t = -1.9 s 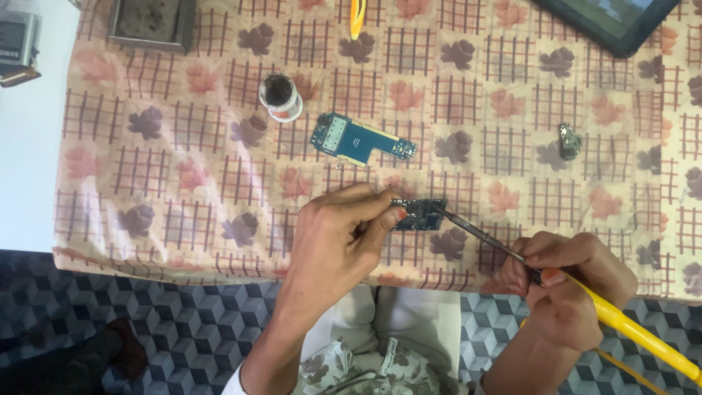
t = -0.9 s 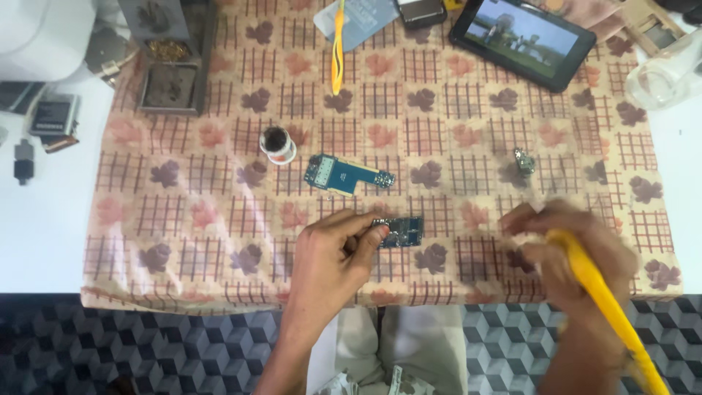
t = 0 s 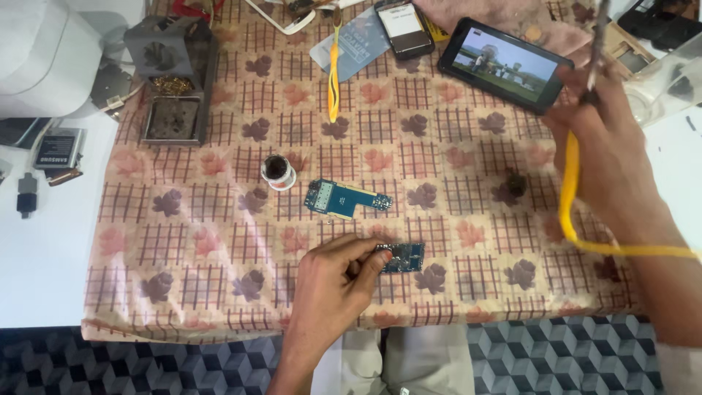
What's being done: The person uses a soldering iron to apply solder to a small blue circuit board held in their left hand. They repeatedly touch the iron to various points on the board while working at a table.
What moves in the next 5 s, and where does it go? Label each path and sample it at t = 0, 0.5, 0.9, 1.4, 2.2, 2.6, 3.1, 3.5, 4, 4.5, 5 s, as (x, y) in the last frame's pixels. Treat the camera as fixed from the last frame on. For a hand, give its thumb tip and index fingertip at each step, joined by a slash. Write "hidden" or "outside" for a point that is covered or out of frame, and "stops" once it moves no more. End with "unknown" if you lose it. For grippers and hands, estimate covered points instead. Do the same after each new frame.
yellow soldering iron: (579, 123) (536, 288) (579, 287) (562, 287) (552, 286) (548, 289) (576, 150) (549, 92) (561, 87) (566, 157) (542, 272)
small dark blue circuit board: (399, 258) (397, 244) (403, 242) (404, 245) (398, 243) (396, 246) (394, 248) (399, 253) (399, 251) (398, 246) (399, 239)
left hand: (382, 256)/(383, 245) (383, 248)/(380, 238) (392, 256)/(384, 243) (387, 252)/(386, 243) (385, 249)/(378, 237) (383, 251)/(378, 228) (383, 254)/(377, 232) (388, 258)/(384, 237) (387, 256)/(382, 234) (386, 251)/(380, 229) (388, 246)/(380, 222)
right hand: (549, 127)/(551, 125) (569, 297)/(516, 263) (575, 271)/(566, 266) (560, 274)/(545, 273) (541, 279)/(530, 275) (538, 279)/(526, 279) (517, 164)/(550, 132) (515, 104)/(541, 75) (519, 105)/(556, 72) (525, 156)/(553, 143) (586, 269)/(519, 250)

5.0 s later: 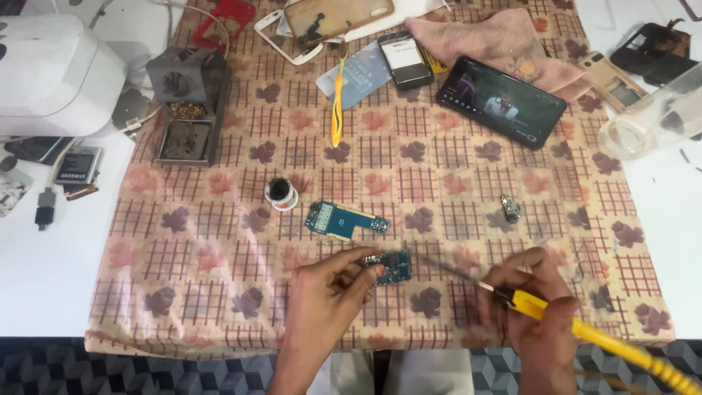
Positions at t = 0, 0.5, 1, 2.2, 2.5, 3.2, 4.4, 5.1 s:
yellow soldering iron: (529, 304) (531, 308) (545, 321) (533, 332) (531, 328) (536, 325) (535, 330) (535, 323)
left hand: (378, 273)/(372, 249) (378, 277)/(374, 260) (377, 270)/(369, 271) (381, 270)/(377, 261) (381, 269)/(378, 260) (386, 279)/(380, 258) (385, 282)/(380, 271) (388, 285)/(380, 250)
right hand: (571, 302)/(508, 282) (500, 296)/(511, 293) (526, 312)/(525, 313) (504, 318)/(510, 312) (503, 319)/(509, 311) (506, 316)/(512, 311) (502, 318)/(508, 315) (496, 311)/(504, 308)

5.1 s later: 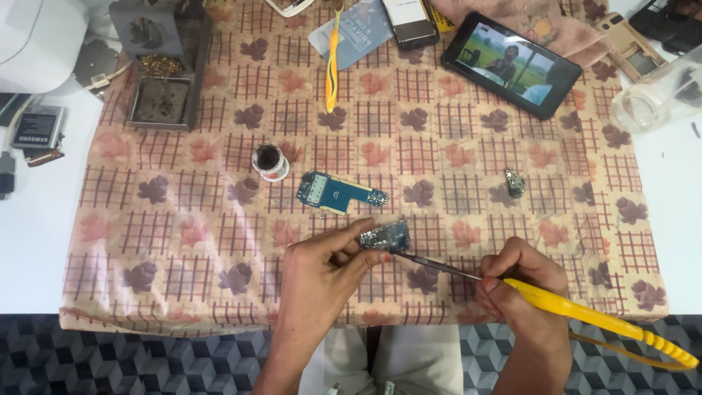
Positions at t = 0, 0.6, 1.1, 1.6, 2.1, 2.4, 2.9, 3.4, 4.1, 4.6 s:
yellow soldering iron: (529, 292) (522, 291) (531, 292) (533, 305) (543, 301) (542, 301) (539, 296) (542, 298) stops
left hand: (380, 256)/(372, 220) (368, 243)/(366, 228) (367, 244)/(363, 238) (372, 248)/(367, 241) (373, 245)/(366, 241) (375, 247)/(365, 248) stops
right hand: (490, 280)/(498, 278) (477, 284)/(481, 272) (507, 284)/(485, 279) (519, 298)/(493, 289) (531, 297)/(503, 284) (531, 296)/(502, 286) (525, 293)/(500, 283) (527, 291)/(501, 281) (528, 291)/(500, 282) (519, 294)/(493, 287)

